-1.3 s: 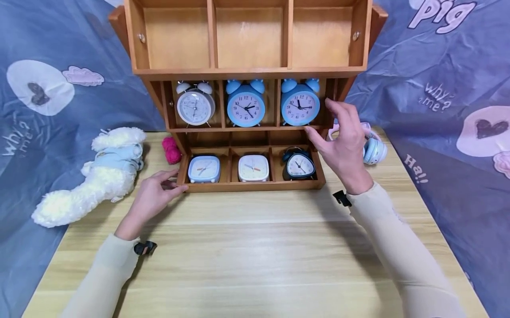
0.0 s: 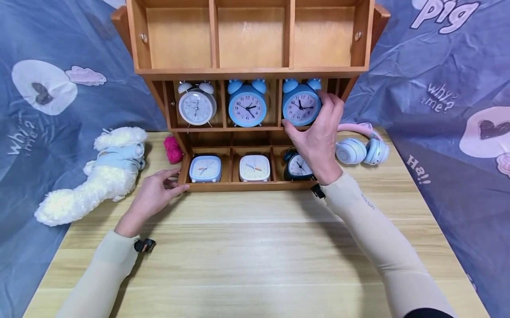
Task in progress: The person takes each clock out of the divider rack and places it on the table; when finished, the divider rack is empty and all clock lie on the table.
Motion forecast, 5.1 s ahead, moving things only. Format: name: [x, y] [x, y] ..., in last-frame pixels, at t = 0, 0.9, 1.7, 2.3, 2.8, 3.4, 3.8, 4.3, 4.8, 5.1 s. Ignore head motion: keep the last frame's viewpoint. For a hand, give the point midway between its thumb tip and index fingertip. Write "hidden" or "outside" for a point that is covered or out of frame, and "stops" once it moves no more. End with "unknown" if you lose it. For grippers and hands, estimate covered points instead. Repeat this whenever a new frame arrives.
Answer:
dark green triangular alarm clock: [299, 166] [299, 166] [298, 166] [297, 165] [298, 162] [316, 161] [340, 163] [353, 172] [347, 177] [346, 177]
right hand: [307, 103] [310, 112] [305, 165] [305, 165] [304, 162] [321, 162] [346, 163] [360, 173] [355, 177] [353, 177]

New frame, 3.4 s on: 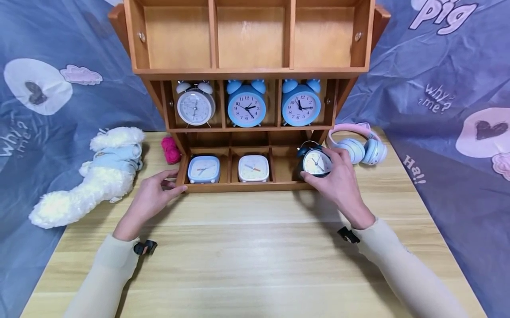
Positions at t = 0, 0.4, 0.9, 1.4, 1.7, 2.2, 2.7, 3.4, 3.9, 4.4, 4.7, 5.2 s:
dark green triangular alarm clock: [316, 162] [340, 164] [353, 173] [346, 178] stops
right hand: [320, 162] [345, 163] [359, 173] [354, 177] [352, 177] [351, 176] [352, 174] [342, 167] [309, 166] [274, 167] [262, 165] [256, 164]

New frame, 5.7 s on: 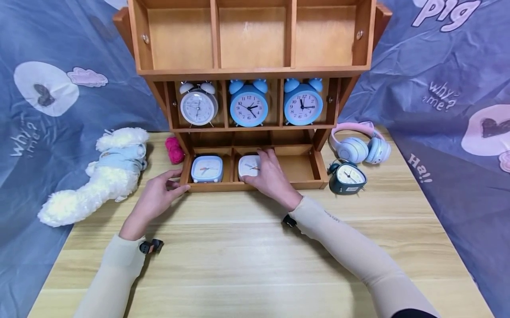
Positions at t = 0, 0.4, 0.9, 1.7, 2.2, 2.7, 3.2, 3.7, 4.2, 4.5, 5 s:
white square clock: [252, 167] [251, 167] [250, 166] [255, 161] [264, 158] [282, 160] [308, 164] [343, 166] [382, 166] [390, 170] [386, 179]
right hand: [254, 164] [251, 163] [251, 163] [255, 161] [265, 158] [285, 159] [312, 162] [348, 164] [388, 163] [398, 167] [392, 176]

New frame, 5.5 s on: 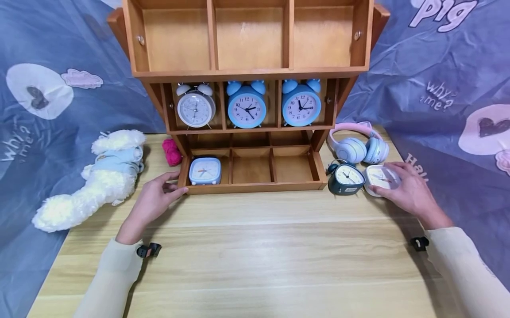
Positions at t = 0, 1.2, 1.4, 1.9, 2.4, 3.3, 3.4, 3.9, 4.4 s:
right hand: [387, 176] [388, 165] [377, 165] [332, 170] [274, 171] [219, 170] [216, 170] [208, 167] [204, 168]

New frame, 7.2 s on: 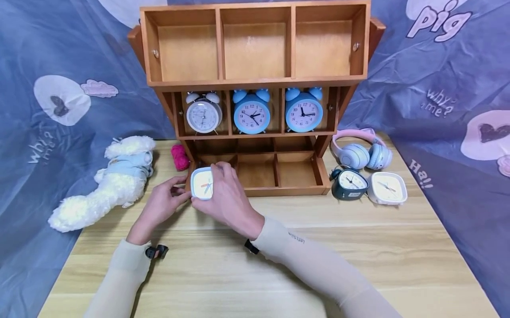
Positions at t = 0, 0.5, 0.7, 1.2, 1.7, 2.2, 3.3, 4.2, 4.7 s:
light blue square clock: [204, 183] [202, 199] [201, 204] [203, 212] [204, 213] stops
right hand: [206, 183] [204, 199] [203, 205] [204, 211] [206, 214] [204, 213] [209, 206] [259, 172] [302, 123]

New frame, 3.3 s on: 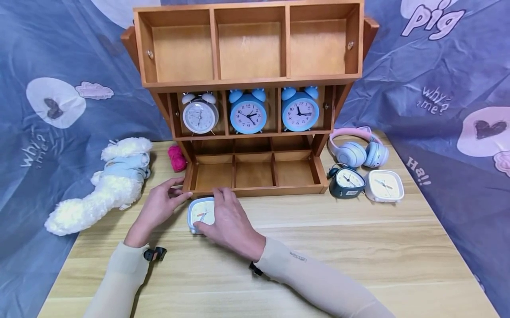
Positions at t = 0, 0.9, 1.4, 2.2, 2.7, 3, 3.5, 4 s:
right hand: [207, 207] [256, 172] [298, 123] [307, 110] [306, 110] [307, 109] [310, 106] [313, 109]

